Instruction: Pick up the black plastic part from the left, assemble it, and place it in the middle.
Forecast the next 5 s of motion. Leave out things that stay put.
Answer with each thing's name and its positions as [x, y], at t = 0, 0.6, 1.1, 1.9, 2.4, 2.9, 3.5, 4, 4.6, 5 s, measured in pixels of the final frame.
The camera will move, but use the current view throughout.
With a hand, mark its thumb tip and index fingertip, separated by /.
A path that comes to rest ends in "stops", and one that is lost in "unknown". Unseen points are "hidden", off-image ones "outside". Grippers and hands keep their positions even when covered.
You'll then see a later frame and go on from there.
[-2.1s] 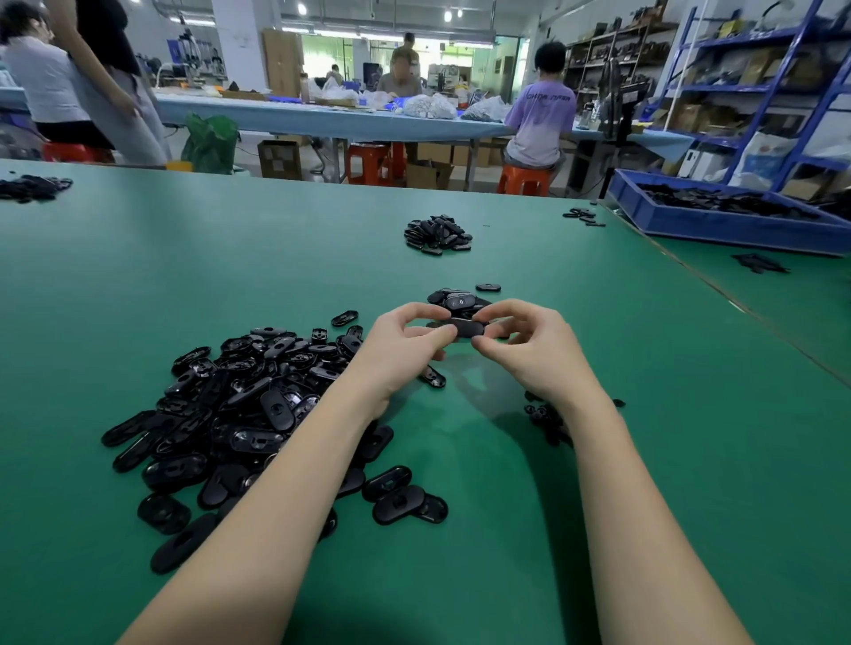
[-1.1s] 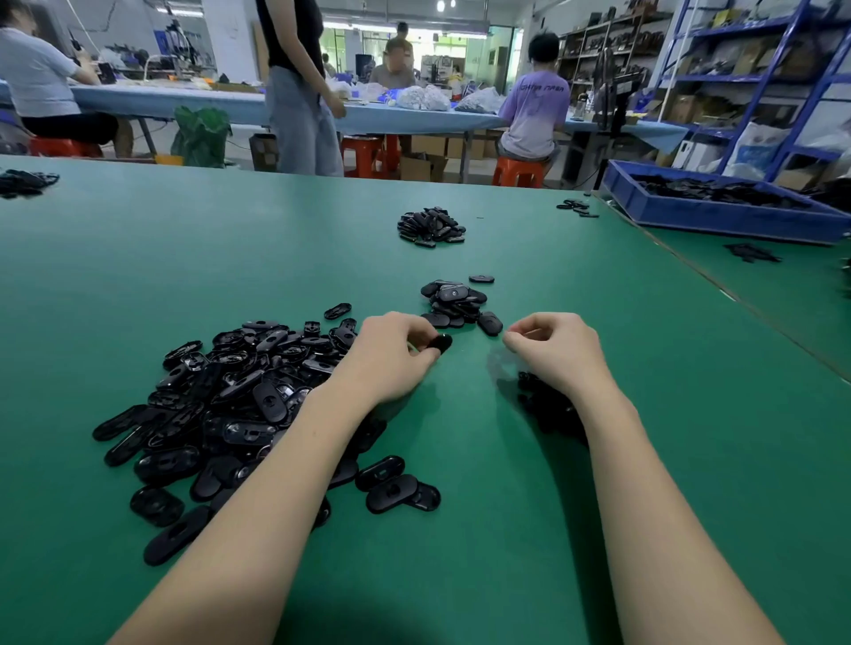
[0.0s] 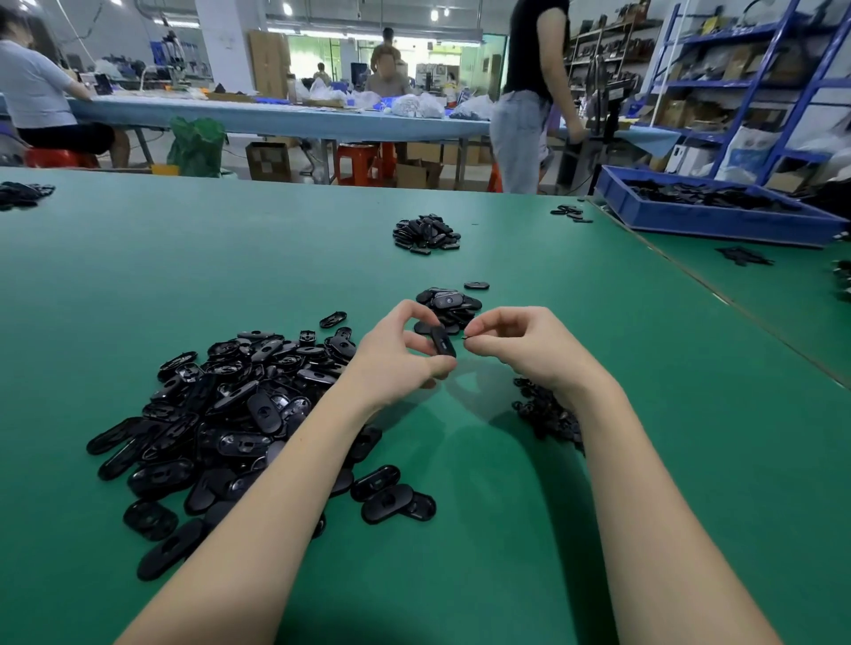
left hand: [452, 362]/[440, 325] [452, 362]/[463, 337] [453, 357]/[461, 333] [451, 357]/[457, 329] [449, 346]/[458, 324] [451, 339]/[453, 333] [450, 342]/[451, 337] [449, 350]/[448, 343] [445, 348]/[446, 343] [446, 340]/[454, 334]
right hand: [466, 343]/[467, 339] [471, 343]/[466, 339] [464, 343]/[464, 342] [460, 327]/[462, 329] [455, 327]/[461, 326] [448, 343]/[465, 342] [453, 345]/[467, 345] [451, 350]/[466, 348] [447, 350]/[465, 349] [455, 338]/[463, 337]

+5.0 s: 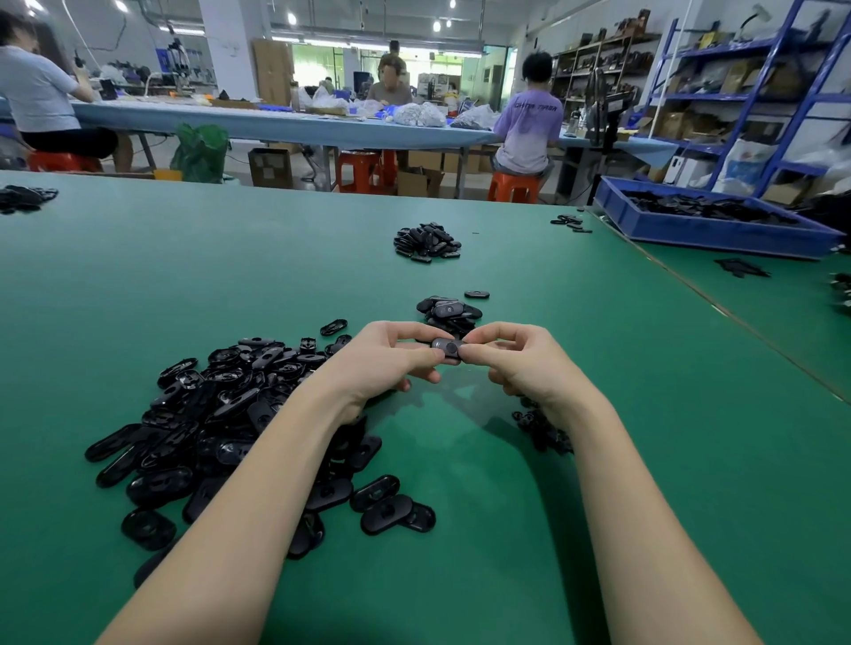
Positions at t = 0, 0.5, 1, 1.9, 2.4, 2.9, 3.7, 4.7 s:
black oval plastic part: [447, 348] [445, 347] [448, 351] [447, 351] [448, 355] [446, 354] [450, 339] [470, 344]
left hand: [447, 350]/[455, 344] [445, 352]/[451, 348] [452, 358]/[454, 353] [454, 356]/[456, 351] [453, 365]/[456, 358] [451, 368]/[455, 357] [445, 344]/[449, 327] [387, 358]/[399, 355]
right hand: [456, 348]/[464, 347] [455, 349]/[459, 351] [456, 358]/[465, 359] [457, 358]/[465, 357] [458, 364]/[465, 364] [454, 362]/[464, 362] [467, 343]/[466, 335] [480, 346]/[482, 328]

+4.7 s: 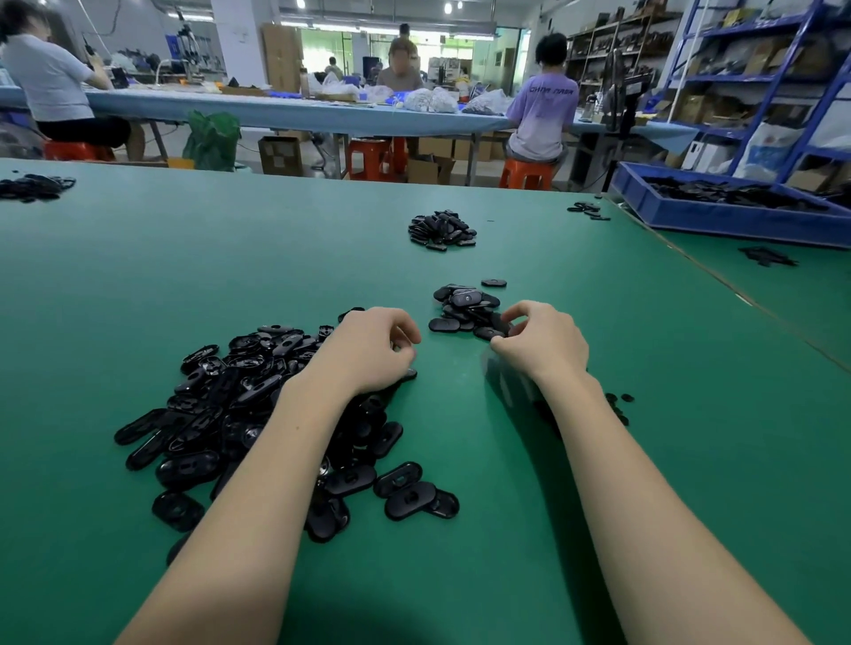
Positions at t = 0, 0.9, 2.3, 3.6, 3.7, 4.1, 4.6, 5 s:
left hand: [407, 346]/[418, 343] [478, 335]/[469, 334] [466, 357]/[481, 336] [471, 344]/[477, 336] [468, 349]/[475, 341] [471, 355]/[470, 347] stops
right hand: [500, 335]/[501, 317] [535, 387]/[540, 389] [497, 342]/[494, 339] [478, 342]/[484, 344] [482, 350]/[487, 350] stops

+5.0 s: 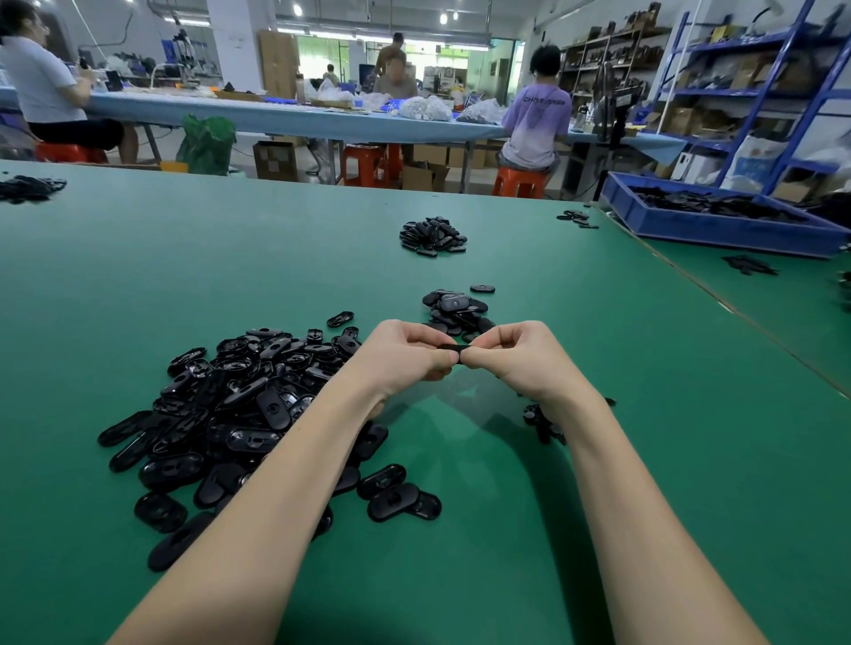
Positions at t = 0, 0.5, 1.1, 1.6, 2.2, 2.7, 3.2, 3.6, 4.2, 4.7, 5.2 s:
black oval plastic part: [453, 348] [461, 349] [470, 334] [466, 336] hidden hidden hidden hidden hidden hidden hidden
black oval plastic part: hidden hidden hidden hidden hidden [397, 354] [406, 346] [440, 348] [415, 327] [455, 341] [461, 351]
left hand: [454, 359]/[455, 352] [446, 345]/[443, 334] [453, 351]/[449, 352] [421, 341]/[415, 328] [406, 359]/[390, 345] [395, 354]/[389, 341] [392, 347]/[399, 329] [431, 353]/[428, 341] [417, 331]/[417, 314] [448, 351]/[454, 334] [440, 352]/[462, 342]
right hand: [462, 355]/[471, 359] [468, 360]/[468, 345] [479, 332]/[478, 323] [465, 361]/[459, 358] [464, 358]/[457, 359] [461, 358]/[452, 360] [467, 356]/[460, 359] [445, 351]/[448, 342] [432, 357]/[425, 357] [475, 336]/[468, 336] [531, 380]/[522, 382]

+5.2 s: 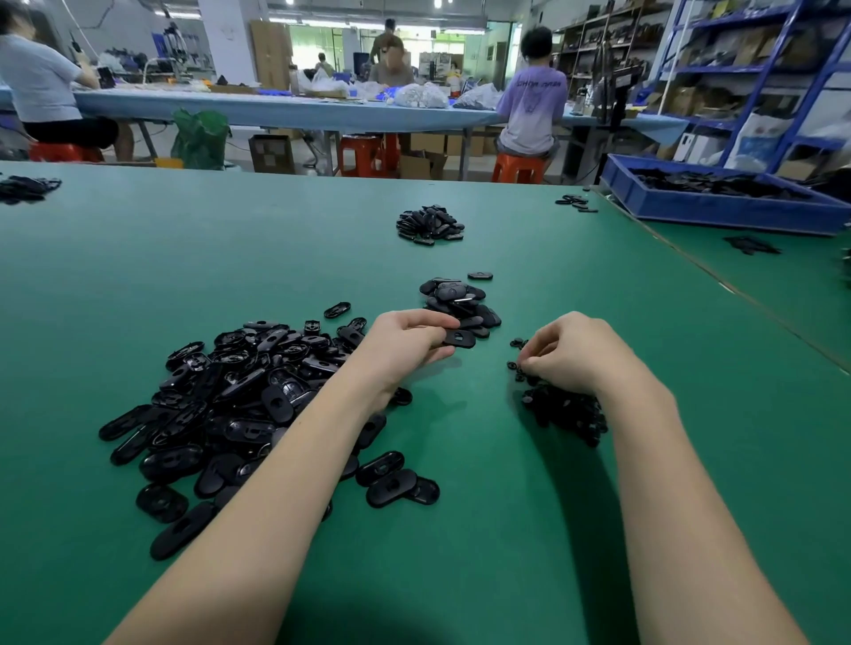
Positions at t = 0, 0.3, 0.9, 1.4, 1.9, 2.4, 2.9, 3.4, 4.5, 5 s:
left hand: [437, 340]/[458, 329] [436, 338]/[459, 328] [449, 342]/[458, 326] [457, 335]/[461, 329] [451, 326]/[462, 317] [457, 339]/[457, 324] [457, 345]/[452, 332] [456, 349]/[458, 331] [429, 307]/[436, 312] [432, 300]/[437, 332]
right hand: [528, 365]/[519, 368] [533, 375]/[515, 369] [480, 336]/[473, 336] [471, 336]/[472, 330] [461, 328]/[475, 335] [464, 332]/[474, 336] [463, 338]/[472, 344] [472, 334]/[480, 328] [467, 355]/[468, 355] [410, 386]/[408, 385]

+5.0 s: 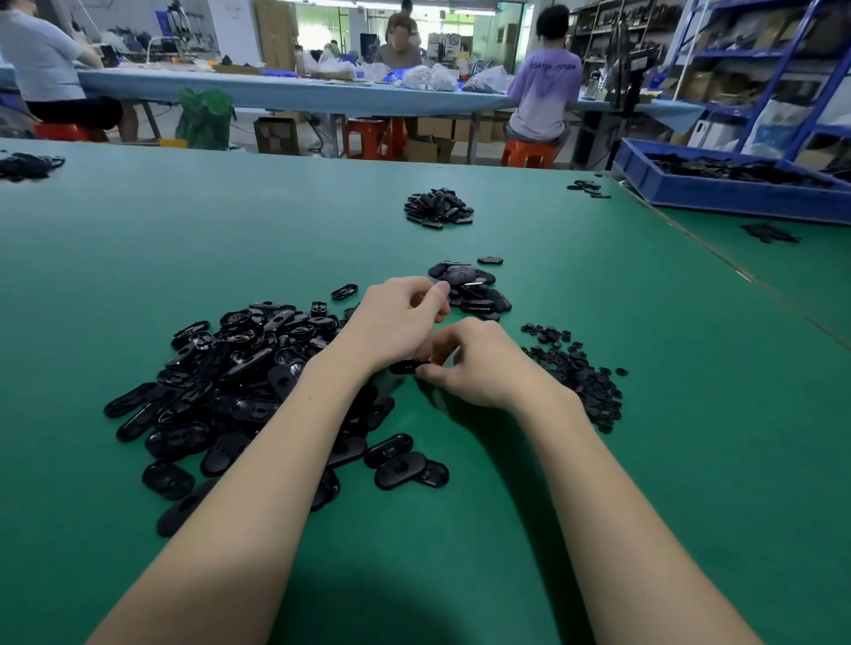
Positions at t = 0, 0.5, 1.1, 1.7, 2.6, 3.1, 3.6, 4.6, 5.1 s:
black oval plastic part: [408, 367] [479, 324] [462, 321] [453, 308] [447, 321] [442, 320] [443, 320] [470, 250] [470, 259]
left hand: [443, 281]/[447, 314] [481, 335]/[486, 316] [462, 330]/[467, 315] [447, 323]/[450, 302] [441, 326]/[448, 315] [440, 326]/[447, 316] [444, 329]/[447, 320] [469, 253]/[468, 246] [456, 265]/[457, 265]
right hand: [419, 369]/[416, 367] [490, 314]/[490, 313] [523, 342]/[521, 343] [465, 314]/[467, 313] [453, 321]/[462, 320] [450, 327]/[457, 327] [452, 326]/[462, 328] [517, 284]/[516, 287] [506, 288]/[504, 293]

